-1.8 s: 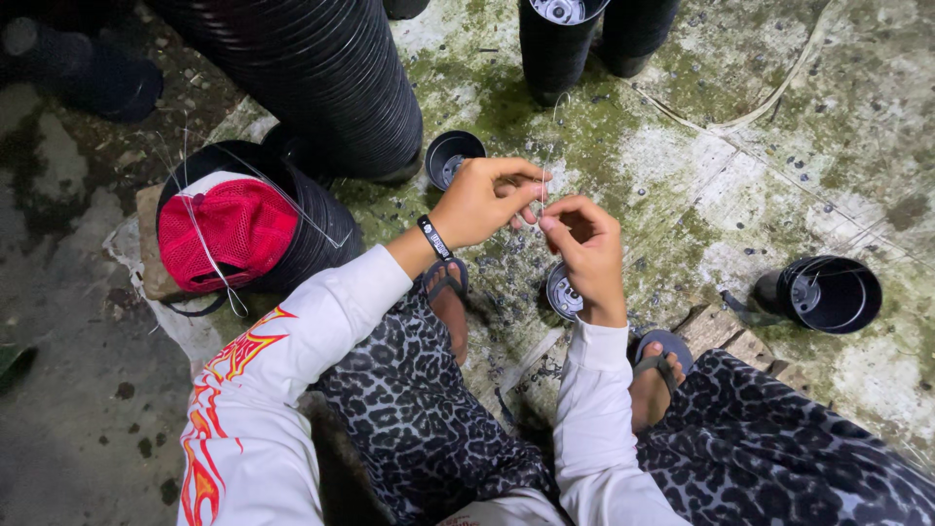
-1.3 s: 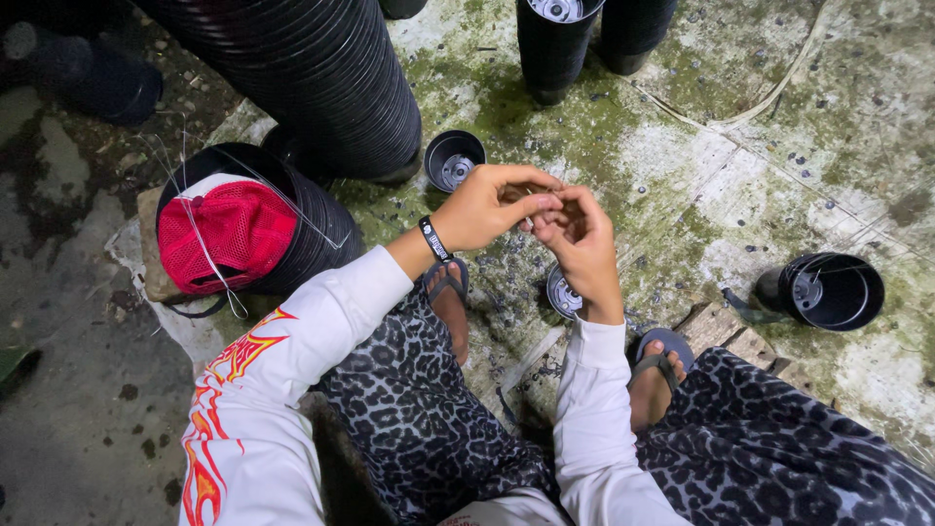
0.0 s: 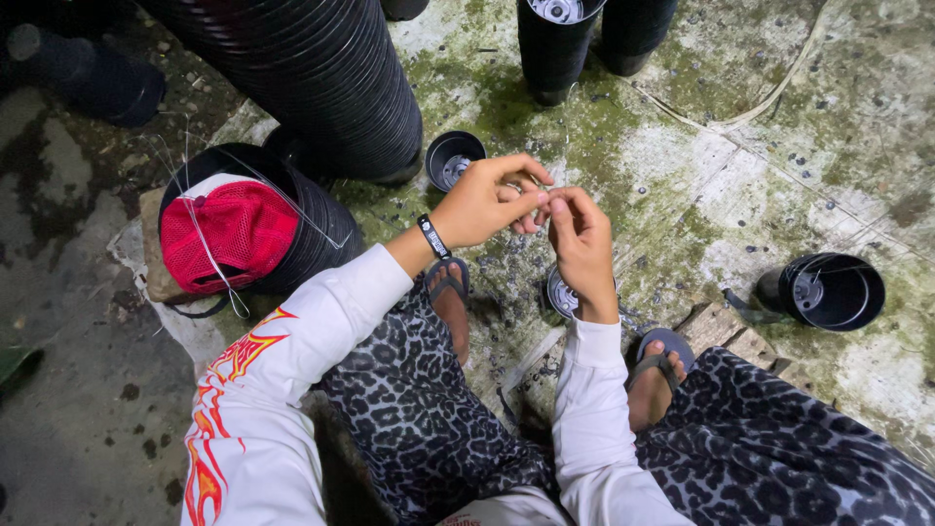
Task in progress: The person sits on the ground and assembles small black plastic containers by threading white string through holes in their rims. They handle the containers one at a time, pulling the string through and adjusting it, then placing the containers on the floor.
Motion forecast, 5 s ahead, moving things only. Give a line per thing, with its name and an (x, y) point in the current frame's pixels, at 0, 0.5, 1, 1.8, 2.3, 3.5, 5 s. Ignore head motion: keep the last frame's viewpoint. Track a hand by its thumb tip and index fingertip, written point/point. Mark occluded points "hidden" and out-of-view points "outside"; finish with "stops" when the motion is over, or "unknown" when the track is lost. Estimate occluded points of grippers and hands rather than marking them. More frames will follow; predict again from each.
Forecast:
white wire hanger string: (546, 191) (555, 277) (516, 165) (483, 187) (476, 175) (435, 137) (422, 134)
left hand: (542, 197)/(548, 186) (521, 185)/(533, 171) (517, 166)/(521, 164) (478, 131)/(479, 131) (450, 103)/(448, 105) (398, 78)/(403, 80) (416, 76)/(421, 76)
right hand: (556, 202)/(544, 205) (556, 212)/(546, 236) (538, 214)/(525, 220) (517, 249)/(512, 255) (518, 256)/(515, 260) (529, 238)/(523, 247) (594, 200)/(603, 185)

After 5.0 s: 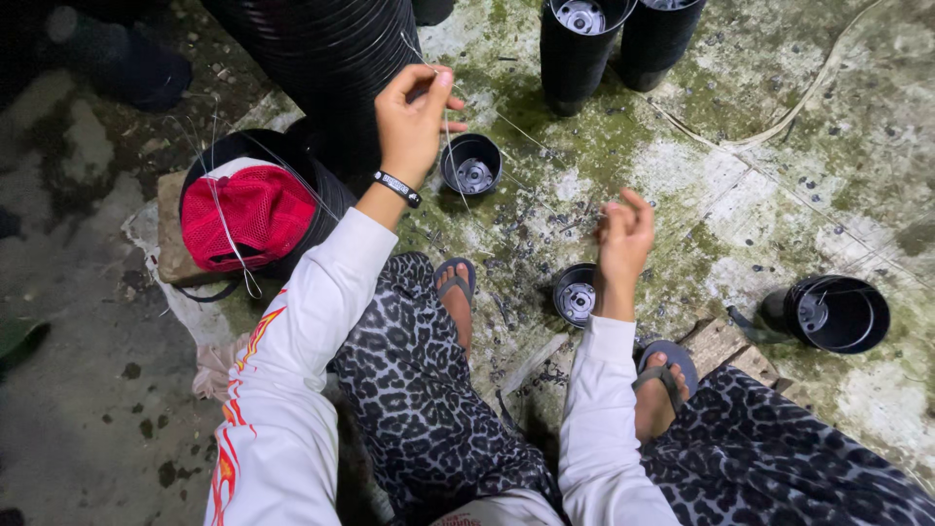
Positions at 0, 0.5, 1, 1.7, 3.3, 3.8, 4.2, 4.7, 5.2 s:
small black plastic pot: (577, 297) (577, 297) (577, 297) (577, 297) (577, 297) (577, 297) (599, 282) (643, 202) (626, 153)
white wire hanger string: (447, 131) (490, 140) (509, 144) (482, 126) (596, 142) (696, 200) (726, 179) (773, 147) (842, 111)
left hand: (447, 75)/(451, 75) (487, 97)/(487, 96) (478, 119)/(483, 116) (458, 98)/(461, 99) unknown
right hand: (609, 209)/(619, 196) (513, 231)/(517, 208) (577, 219)/(561, 220) (583, 246)/(576, 256) (618, 287)/(619, 291) (693, 257)/(690, 263) (728, 237)/(726, 241) (697, 229)/(695, 232) (698, 235)/(698, 238)

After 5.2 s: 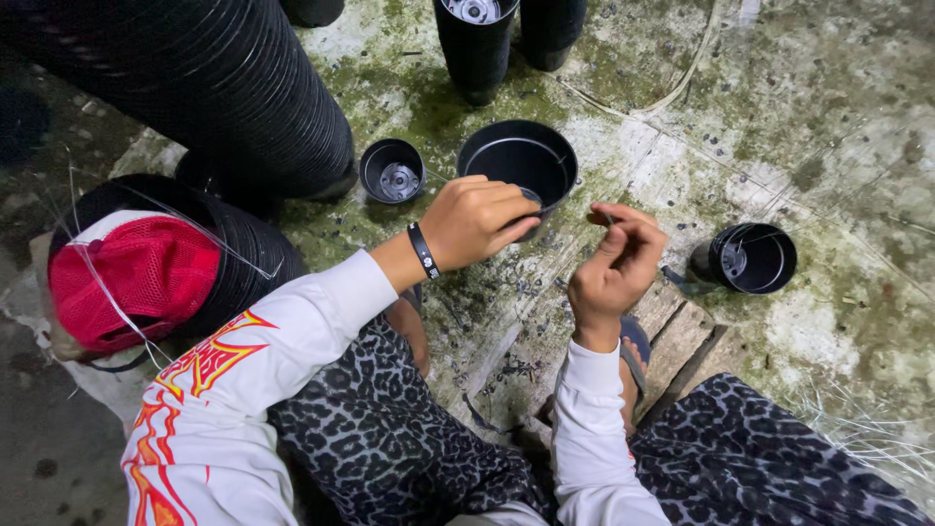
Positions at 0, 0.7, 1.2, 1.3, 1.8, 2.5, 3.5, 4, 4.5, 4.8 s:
small black plastic pot: (519, 167) (502, 159) (514, 173) (515, 173) (514, 170) (507, 169) (516, 186) (513, 183) (512, 178) (505, 156)
white wire hanger string: (716, 88) (743, 74) (676, 68) (686, 59) (645, 62) (577, 57) (592, 50) (532, 63) (501, 72) (567, 49)
left hand: (535, 226)/(529, 213) (537, 225)/(532, 215) (542, 220)/(537, 204) (543, 221)/(538, 206) (543, 223)/(540, 208) (543, 223)/(534, 215) (561, 242)/(543, 237) (567, 252)/(549, 247) (566, 249)/(550, 246) (560, 227)/(545, 224)
right hand: (612, 222)/(614, 223) (607, 219)/(605, 223) (584, 221)/(584, 224) (580, 220)/(580, 223) (575, 218)/(575, 218) (573, 216)/(570, 217) (588, 227)/(581, 231) (604, 234)/(595, 232) (601, 230)/(593, 232) (581, 217)/(579, 215)

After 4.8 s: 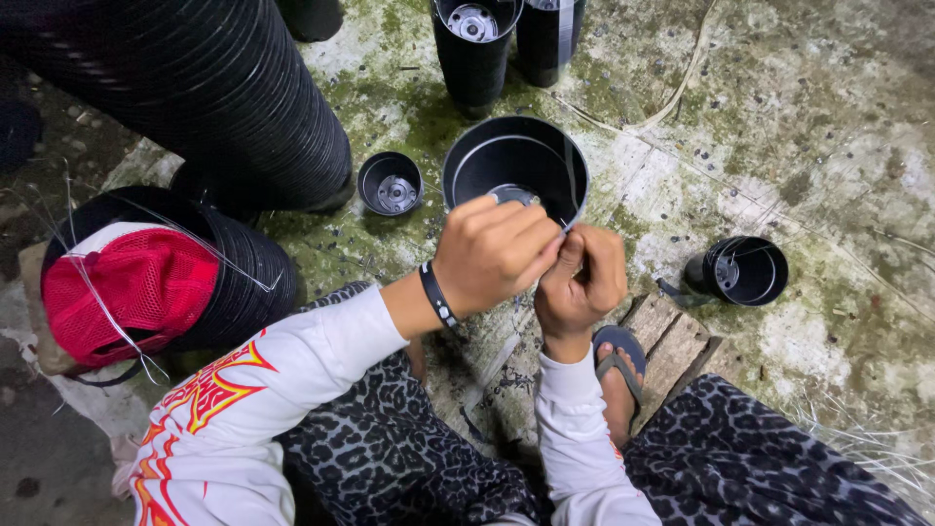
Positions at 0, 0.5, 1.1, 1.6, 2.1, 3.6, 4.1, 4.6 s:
small black plastic pot: (516, 177) (516, 163) (503, 152) (493, 155) (491, 166) (505, 177) (507, 230) (520, 227)
white wire hanger string: (565, 73) (647, 78) (628, 57) (605, 50) (630, 42) (630, 28) (613, 48) (673, 50)
left hand: (558, 243)/(544, 240) (538, 230)/(530, 225) (523, 221)/(516, 209) (516, 222)/(509, 213) (513, 220)/(503, 209) (528, 220)/(521, 214) (533, 228)/(529, 223) (541, 225)/(537, 213)
right hand: (577, 233)/(575, 232) (558, 235)/(569, 217) (540, 228)/(539, 199) (530, 211)/(537, 203) (522, 216)/(525, 205) (531, 214)/(543, 208) (546, 225)/(539, 206) (561, 187)/(560, 191)

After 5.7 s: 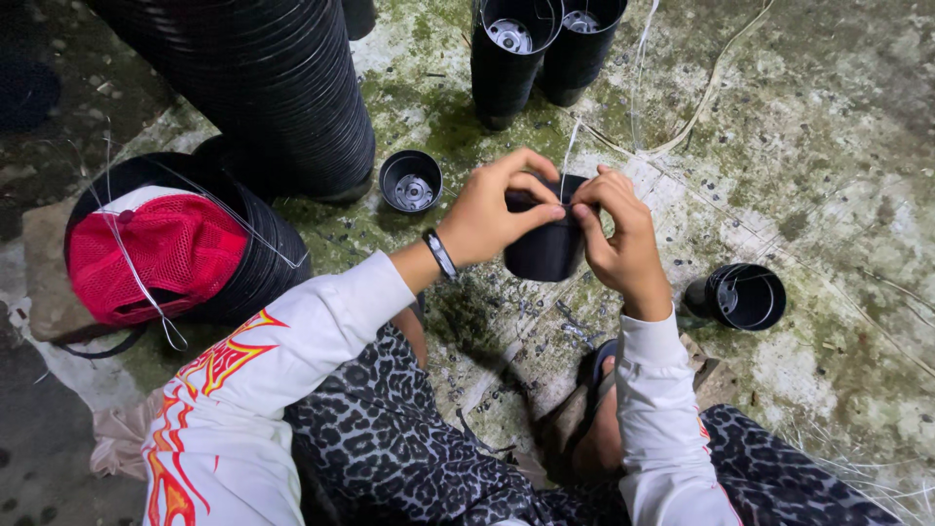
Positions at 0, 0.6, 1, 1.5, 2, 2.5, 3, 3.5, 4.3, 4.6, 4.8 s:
small black plastic pot: (546, 231) (529, 239) (554, 189) (566, 170) (576, 169) (518, 202) (570, 188) (565, 247) (597, 247) (606, 229) (606, 235)
white wire hanger string: (576, 129) (552, 44) (565, 60) (565, 83) (657, 76) (573, 58) (643, 22) (650, 17) (556, 49) (580, 52) (575, 52)
left hand: (555, 215)/(552, 190) (537, 224)/(535, 216) (535, 212)/(524, 205) (532, 190)/(517, 153) (533, 187)/(504, 127) (481, 172)/(514, 143) (508, 153)/(519, 138) (520, 169)/(542, 133) (519, 172)/(540, 180) (531, 193)/(548, 173) (538, 198)/(549, 175)
right hand: (574, 205)/(577, 206) (550, 237)/(559, 220) (540, 231)/(548, 219) (536, 222)/(537, 213) (558, 229)/(567, 217) (544, 243)/(561, 204) (529, 238)/(624, 168) (579, 313)/(618, 188) (646, 284)/(638, 176) (684, 235)/(632, 170) (675, 214)/(614, 174)

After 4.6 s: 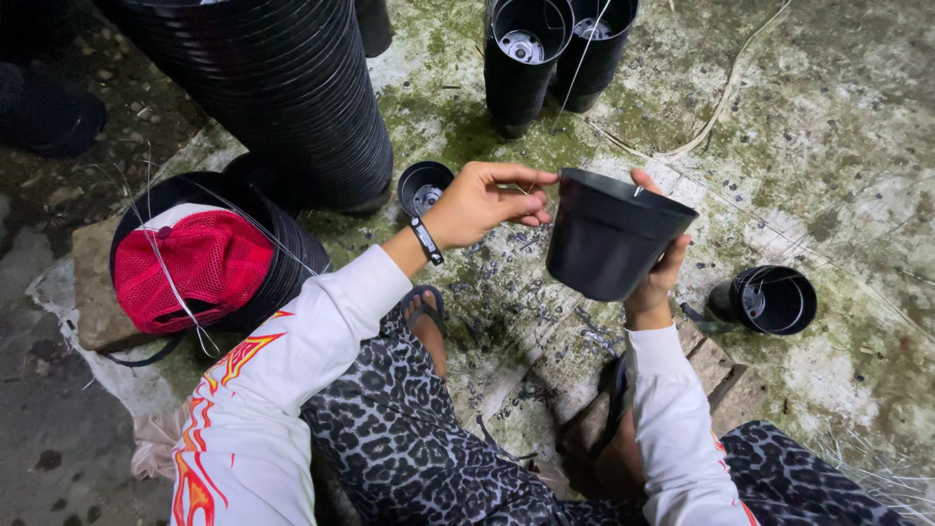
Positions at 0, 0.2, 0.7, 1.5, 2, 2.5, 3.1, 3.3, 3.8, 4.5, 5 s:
small black plastic pot: (614, 234) (617, 240) (595, 227) (557, 228) (558, 228) (550, 233) (549, 234) (548, 234) (589, 198) (594, 191) (591, 187)
white wire hanger string: (580, 61) (576, 62) (566, 82) (684, 115) (698, 123) (690, 120) (687, 122) (687, 119) (585, 171) (579, 150) (576, 161)
left hand: (536, 200)/(553, 181) (542, 206)/(554, 183) (542, 206)/(548, 182) (542, 214)/(547, 196) (535, 227)/(549, 209) (547, 216)/(551, 206) (546, 216)/(547, 205) (546, 218)/(548, 206) (538, 216)/(533, 211) (531, 214)/(535, 216) (543, 214)/(540, 214)
right hand: (692, 238)/(640, 175) (686, 217)/(623, 179) (652, 205)/(649, 186) (577, 232)/(586, 226) (576, 231)/(581, 223) (564, 234)/(568, 225) (564, 235)/(569, 223) (564, 234)/(568, 222) (554, 229)/(561, 222) (548, 231)/(546, 224) (554, 227)/(552, 216)

